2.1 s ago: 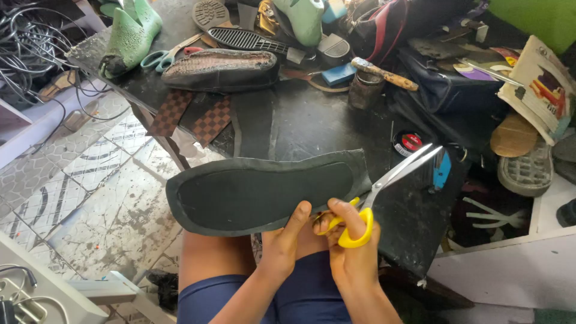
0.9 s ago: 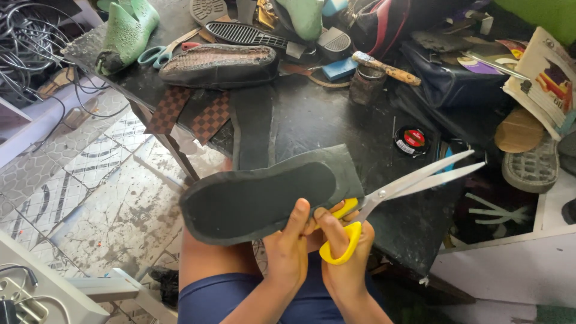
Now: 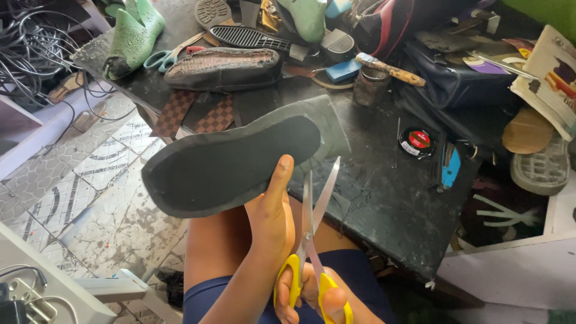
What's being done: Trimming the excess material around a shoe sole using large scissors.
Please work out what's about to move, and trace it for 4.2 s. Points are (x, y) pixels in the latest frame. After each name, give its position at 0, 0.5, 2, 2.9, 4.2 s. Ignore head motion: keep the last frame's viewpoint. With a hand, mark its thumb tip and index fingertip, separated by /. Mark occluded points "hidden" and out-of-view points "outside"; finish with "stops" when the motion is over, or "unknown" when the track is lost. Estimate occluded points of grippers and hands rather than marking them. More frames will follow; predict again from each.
black shoe sole with grey border: (243, 162) (248, 175) (280, 175) (268, 179) (249, 166)
large yellow-handled scissors: (308, 238) (331, 216) (354, 205) (348, 207) (337, 220)
left hand: (287, 163)/(269, 142) (303, 182)/(284, 158) (316, 191)/(321, 191) (310, 191)/(318, 185) (275, 187)/(275, 168)
right hand: (344, 292)/(285, 301) (352, 262)/(303, 270) (388, 251)/(320, 263) (368, 247)/(321, 265) (344, 261)/(332, 279)

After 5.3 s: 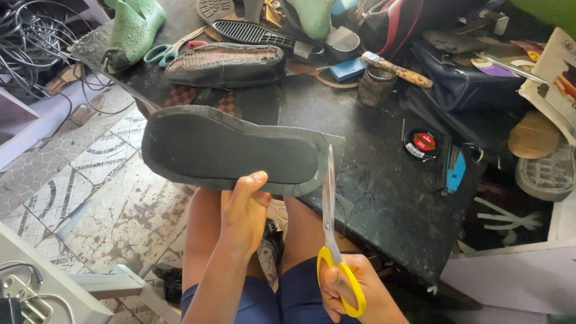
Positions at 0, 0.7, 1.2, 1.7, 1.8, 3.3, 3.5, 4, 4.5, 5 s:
black shoe sole with grey border: (239, 152) (252, 143) (254, 140) (250, 138) (249, 139) (279, 147) (279, 156) (265, 162) (218, 164) (302, 177)
large yellow-handled scissors: (328, 227) (335, 225) (335, 222) (333, 224) (333, 224) (376, 150) (359, 100) (328, 135) (350, 131) (354, 131)
left hand: (259, 177)/(260, 156) (276, 176)/(270, 155) (275, 181)/(271, 166) (270, 180)/(263, 152) (269, 180)/(262, 151) (279, 195)/(288, 172) (274, 194)/(279, 163) (258, 175)/(252, 151) (198, 175)/(209, 166) (277, 181)/(277, 175)
right hand: (331, 268)/(334, 290) (351, 273)/(323, 283) (349, 260)/(330, 282) (339, 260)/(333, 285) (335, 260)/(333, 285) (346, 186)/(348, 185) (336, 134)/(363, 133) (329, 162)/(356, 134) (343, 158)/(366, 147) (319, 148)/(315, 148)

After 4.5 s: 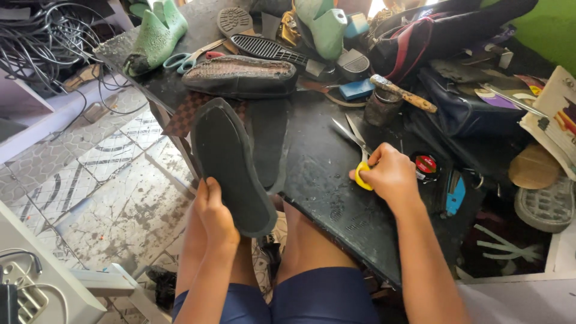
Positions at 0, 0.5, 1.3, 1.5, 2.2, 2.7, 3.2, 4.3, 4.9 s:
black shoe sole with grey border: (230, 168) (313, 189) (324, 201) (321, 201) (296, 213) (297, 240) (260, 188) (245, 142) (243, 135)
large yellow-handled scissors: (363, 148) (369, 149) (369, 149) (369, 149) (369, 149) (369, 149) (369, 149) (368, 145) (346, 132)
left hand: (211, 178)/(221, 170) (288, 191)/(287, 185) (301, 199)/(307, 190) (301, 199)/(304, 191) (281, 188)/(277, 191) (290, 192)/(293, 172) (316, 222)/(306, 183) (271, 135)/(264, 125) (264, 132)/(257, 122)
right hand: (353, 174)/(376, 165) (333, 162)/(328, 162) (334, 158)/(322, 158) (333, 160)/(323, 160) (325, 165)/(318, 176) (320, 177)/(315, 168) (339, 161)/(342, 156) (365, 174)/(393, 166) (343, 168)/(326, 164)

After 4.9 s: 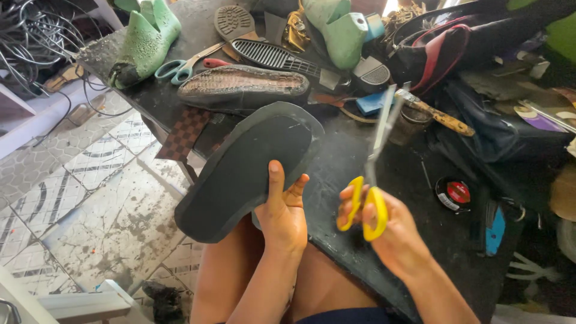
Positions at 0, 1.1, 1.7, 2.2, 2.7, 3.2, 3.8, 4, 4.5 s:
black shoe sole with grey border: (249, 169) (256, 164) (259, 164) (256, 161) (250, 159) (244, 157) (243, 155) stops
large yellow-handled scissors: (371, 165) (333, 181) (336, 182) (335, 182) (331, 184) (330, 187) stops
left hand: (274, 167)/(264, 152) (280, 164)/(271, 153) (287, 163)/(280, 152) (283, 162)/(272, 151) (275, 162)/(264, 150) (270, 162)/(261, 149) (267, 161)/(256, 147) (264, 161)/(251, 146) (273, 165)/(264, 153)
right hand: (369, 209)/(344, 196) (342, 219)/(321, 230) (345, 213)/(325, 228) (343, 217)/(330, 231) (339, 222)/(331, 236) (337, 226)/(329, 238) (333, 227)/(330, 240) (332, 227)/(332, 242) (347, 233)/(331, 244)

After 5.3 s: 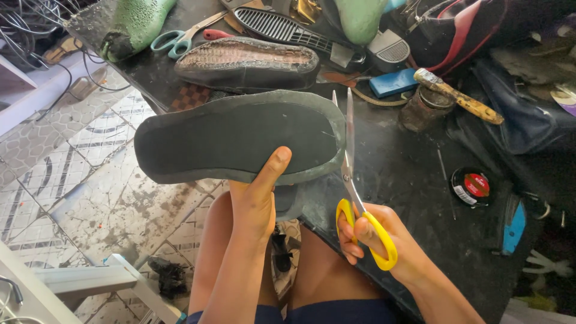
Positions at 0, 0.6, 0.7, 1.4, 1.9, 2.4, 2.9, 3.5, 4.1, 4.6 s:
large yellow-handled scissors: (347, 180) (347, 180) (347, 180) (347, 182) (347, 183) (348, 184) (350, 187) (346, 192) (351, 189) (351, 188)
left hand: (285, 154)/(271, 130) (280, 152)/(268, 132) (280, 152)/(269, 133) (278, 151)/(268, 135) (278, 153)/(266, 133) (275, 154)/(262, 129) (273, 157)/(259, 126) (276, 162)/(268, 133) (284, 169)/(280, 144) (281, 168)/(276, 139)
right hand: (362, 225)/(350, 237) (361, 224)/(355, 239) (360, 225)/(354, 240) (356, 224)/(354, 240) (354, 224)/(357, 243) (353, 226)/(361, 245) (357, 230)/(364, 245) (374, 252)/(357, 250) (375, 246)/(358, 246) (365, 235)/(364, 247)

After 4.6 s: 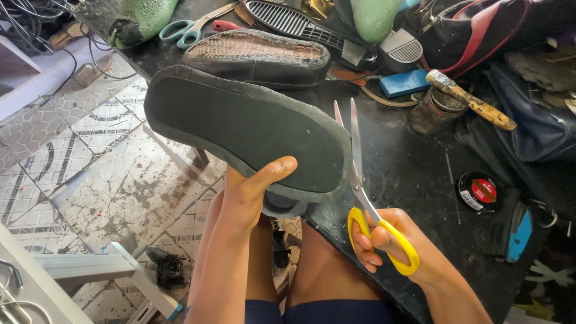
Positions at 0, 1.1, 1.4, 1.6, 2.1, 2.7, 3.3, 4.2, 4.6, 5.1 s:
black shoe sole with grey border: (249, 131) (240, 131) (239, 131) (240, 132) (237, 132) (232, 132) (230, 132) (253, 107) (255, 104) (272, 106)
large yellow-handled scissors: (357, 188) (348, 194) (348, 196) (348, 197) (347, 200) (345, 202) (345, 203) (344, 204) (344, 201) (345, 197)
left hand: (289, 165)/(284, 136) (273, 164)/(271, 135) (272, 166)/(270, 141) (272, 167)/(268, 140) (268, 168)/(264, 135) (261, 169)/(257, 134) (257, 171)/(255, 137) (271, 150)/(259, 114) (276, 151)/(263, 115) (283, 153)/(272, 115)
right hand: (370, 235)/(368, 248) (367, 240)/(368, 253) (366, 240)/(370, 256) (365, 240)/(369, 256) (366, 241)/(370, 256) (361, 243)/(372, 258) (359, 245)/(371, 260) (368, 265)/(349, 261) (360, 262)/(346, 260) (360, 255)/(345, 255)

